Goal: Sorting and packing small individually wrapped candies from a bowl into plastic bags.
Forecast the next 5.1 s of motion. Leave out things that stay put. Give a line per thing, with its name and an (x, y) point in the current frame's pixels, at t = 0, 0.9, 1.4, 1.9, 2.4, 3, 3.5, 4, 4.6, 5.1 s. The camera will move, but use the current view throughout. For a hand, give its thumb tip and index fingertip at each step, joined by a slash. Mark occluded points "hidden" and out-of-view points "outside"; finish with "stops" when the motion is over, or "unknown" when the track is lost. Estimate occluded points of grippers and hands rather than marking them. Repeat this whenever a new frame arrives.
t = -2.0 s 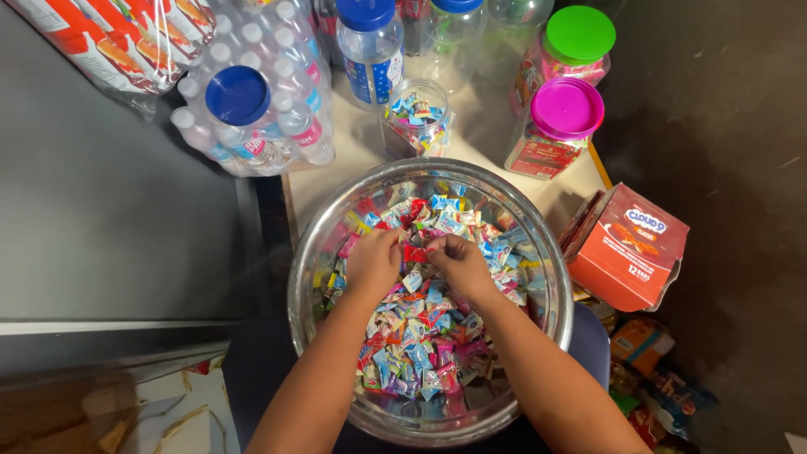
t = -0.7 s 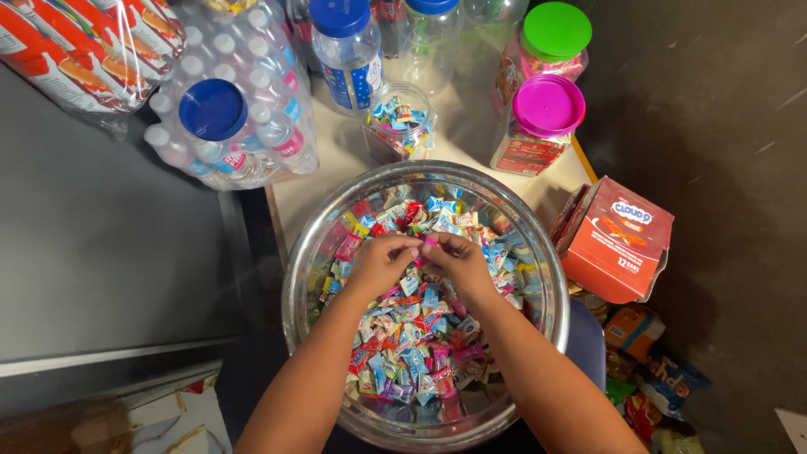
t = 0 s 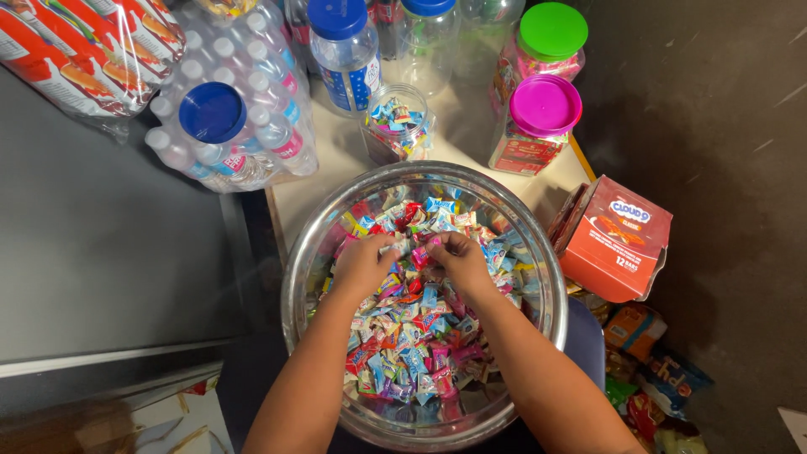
bunch of pink, red and white wrapped candies: (424, 250) (409, 186) (397, 113) (390, 118) hidden hidden hidden hidden hidden hidden
bunch of pink and white wrapped candies: hidden hidden hidden hidden hidden (404, 262) (404, 262) (405, 258) (409, 250) (419, 244)
left hand: (402, 258)/(397, 250) (399, 193)/(401, 171) (381, 118)/(381, 103) (379, 155)/(383, 143) (384, 262)/(383, 257) (397, 255)/(404, 242) (392, 279)/(393, 266) (394, 261)/(396, 244) (400, 253)/(396, 249) (380, 267)/(386, 244)
right hand: (430, 245)/(428, 247) (426, 188)/(420, 184) (408, 101)/(407, 95) (422, 139)/(418, 136) (414, 246)/(407, 243) (409, 261)/(403, 254) (416, 253)/(411, 258) (416, 255)/(413, 254) (414, 255)/(413, 256) (419, 244)/(422, 246)

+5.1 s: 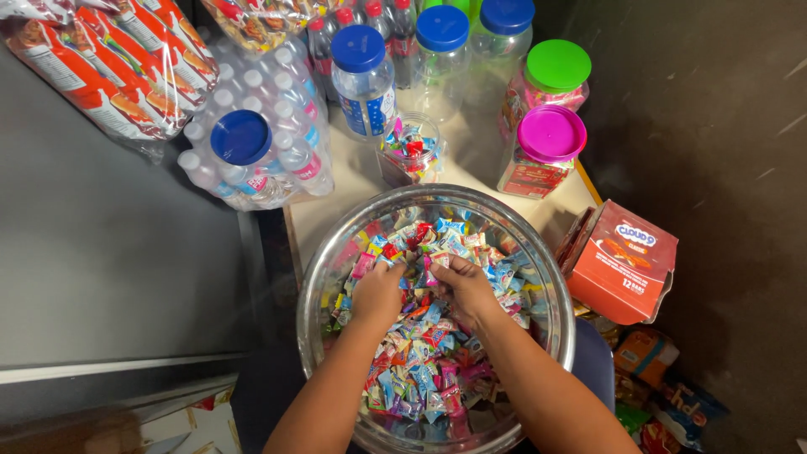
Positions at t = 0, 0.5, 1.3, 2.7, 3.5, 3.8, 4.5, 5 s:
bunch of pink and white wrapped candies: (435, 266) (425, 262) (416, 134) (411, 144) hidden hidden hidden hidden
left hand: (395, 288)/(401, 266) (405, 260)/(401, 245) (399, 139)/(389, 121) (401, 266)/(406, 248) (419, 287)/(419, 274) (414, 278)/(414, 264) (406, 264)/(406, 259) (402, 306)/(407, 289)
right hand: (434, 266)/(437, 268) (427, 264)/(430, 268) (425, 136)/(421, 125) (436, 259)/(427, 241) (432, 288)/(428, 268) (442, 272)/(436, 270) stops

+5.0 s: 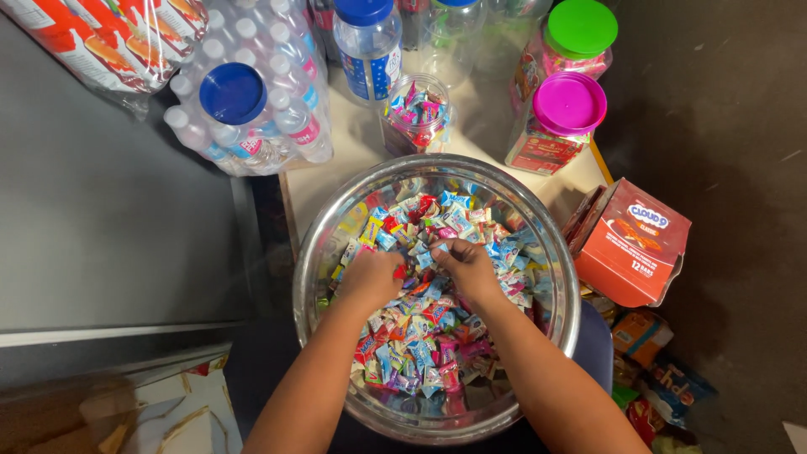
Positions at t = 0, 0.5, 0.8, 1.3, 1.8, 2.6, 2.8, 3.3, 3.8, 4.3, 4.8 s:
bunch of light blue and white wrapped candies: (432, 253) (429, 251) (430, 239) (426, 122) (425, 115) hidden hidden hidden hidden hidden hidden
bunch of blue and pink wrapped candies: hidden hidden hidden hidden hidden hidden hidden (410, 244) (421, 248) stops
left hand: (396, 282)/(401, 265) (415, 265)/(410, 242) (414, 242)/(414, 221) (412, 128)/(415, 112) (405, 129)/(415, 108) (395, 240)/(399, 231) (388, 251)/(390, 239) (405, 242)/(400, 216) (399, 235)/(409, 222) (391, 255)/(391, 237) (393, 241)/(394, 230)
right hand: (435, 252)/(431, 249) (439, 248)/(433, 245) (446, 237)/(438, 231) (441, 120)/(438, 114) (434, 123)/(437, 96) (433, 236)/(427, 229) (420, 266)/(414, 252) (422, 255)/(417, 241) (423, 251)/(425, 246) (428, 252)/(430, 255) (424, 255)/(426, 258)

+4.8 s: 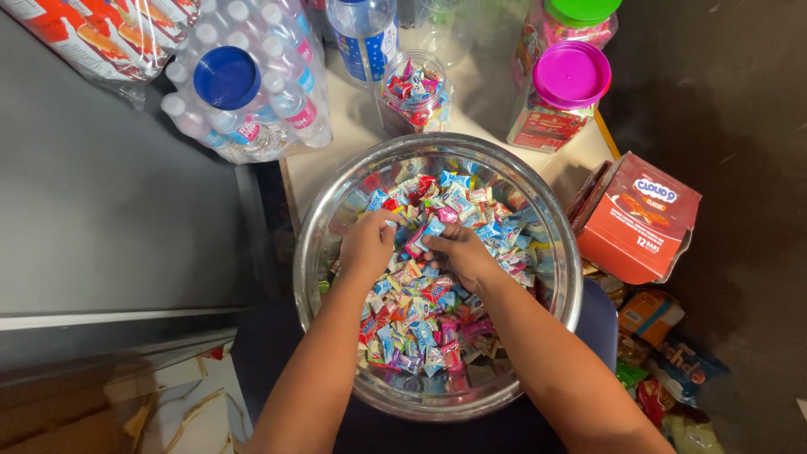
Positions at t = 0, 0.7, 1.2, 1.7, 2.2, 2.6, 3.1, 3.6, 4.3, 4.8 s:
bunch of blue and pink wrapped candies: (425, 235) (426, 231) (437, 192) (419, 76) (417, 74) (416, 80) (416, 80) hidden hidden hidden
bunch of orange and red wrapped candies: hidden hidden hidden hidden hidden hidden hidden hidden (438, 242) (451, 232)
left hand: (393, 225)/(393, 213) (410, 230)/(410, 209) (425, 206)/(422, 176) (408, 88)/(397, 61) (413, 90)/(409, 83) (414, 101)/(410, 101) (421, 230)/(423, 220) (421, 266)/(422, 260) (418, 239)/(422, 228) (415, 241)/(419, 227)
right hand: (425, 238)/(426, 241) (427, 236)/(432, 238) (446, 200)/(442, 192) (435, 73)/(427, 73) (427, 96)/(425, 70) (423, 110)/(419, 89) (435, 221)/(431, 212) (433, 277)/(428, 248) (439, 250)/(437, 244) (444, 241)/(442, 243)

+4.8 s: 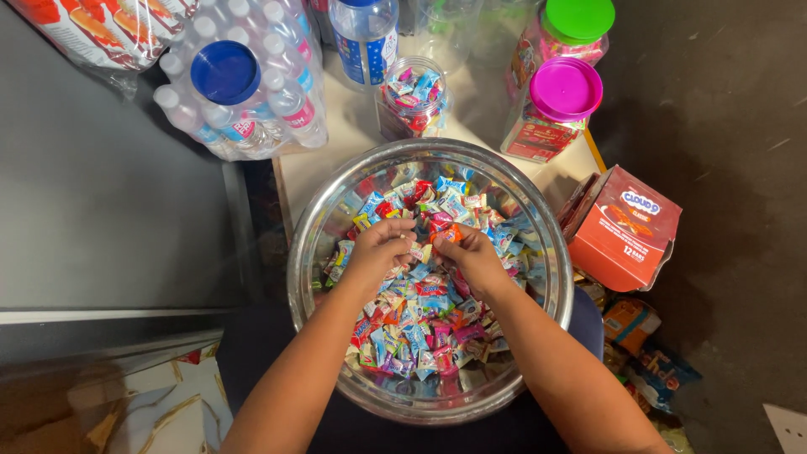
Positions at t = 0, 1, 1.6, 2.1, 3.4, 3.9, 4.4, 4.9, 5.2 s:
bunch of orange and red wrapped candies: (444, 231) (433, 241) (430, 229) (418, 104) (411, 84) (420, 90) stops
bunch of blue and cream wrapped candies: hidden hidden hidden hidden hidden hidden hidden (413, 244) (429, 224)
left hand: (408, 239)/(412, 225) (417, 247)/(415, 242) (414, 241)/(414, 219) (403, 114)/(401, 107) (402, 114)/(405, 111) (398, 157)/(406, 143) (388, 253)/(393, 238) (404, 240)/(409, 226) (400, 246)/(398, 228)
right hand: (436, 240)/(434, 242) (431, 245)/(424, 229) (426, 239)/(419, 234) (417, 114)/(411, 111) (413, 130)/(414, 93) (437, 167)/(433, 140) (416, 275)/(410, 243) (413, 254)/(405, 240) (429, 233)/(431, 241)

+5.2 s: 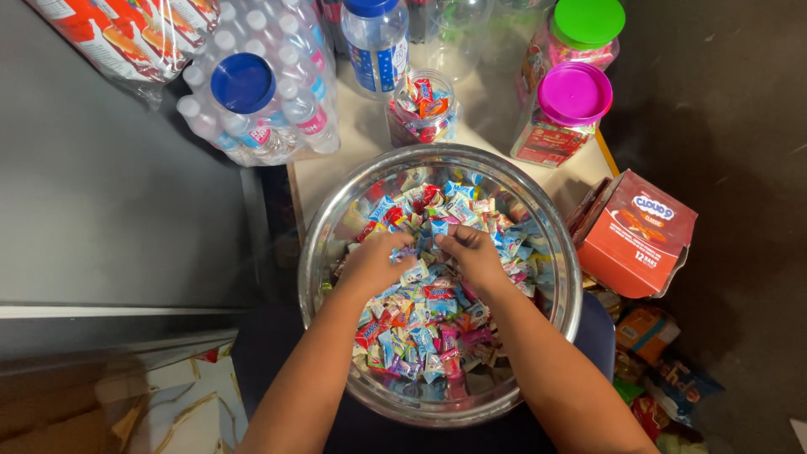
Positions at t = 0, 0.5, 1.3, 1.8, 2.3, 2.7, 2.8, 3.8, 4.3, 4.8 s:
bunch of blue and cream wrapped candies: (438, 231) (433, 234) (443, 230) (437, 234) (430, 232) (438, 171) (436, 132) (424, 98) hidden hidden
left hand: (408, 252)/(406, 235) (411, 247)/(403, 224) (409, 237)/(406, 227) (415, 244)/(410, 227) (420, 241)/(416, 232) (424, 178)/(424, 164) (424, 131)/(424, 118) (418, 115)/(416, 97) (412, 191)/(414, 187) (404, 241)/(405, 239)
right hand: (438, 240)/(439, 247) (436, 245)/(435, 243) (443, 240)/(441, 236) (435, 244)/(433, 237) (429, 245)/(432, 245) (443, 181)/(435, 181) (440, 139)/(432, 135) (430, 117)/(432, 89) (434, 197)/(428, 183) (425, 258)/(425, 235)

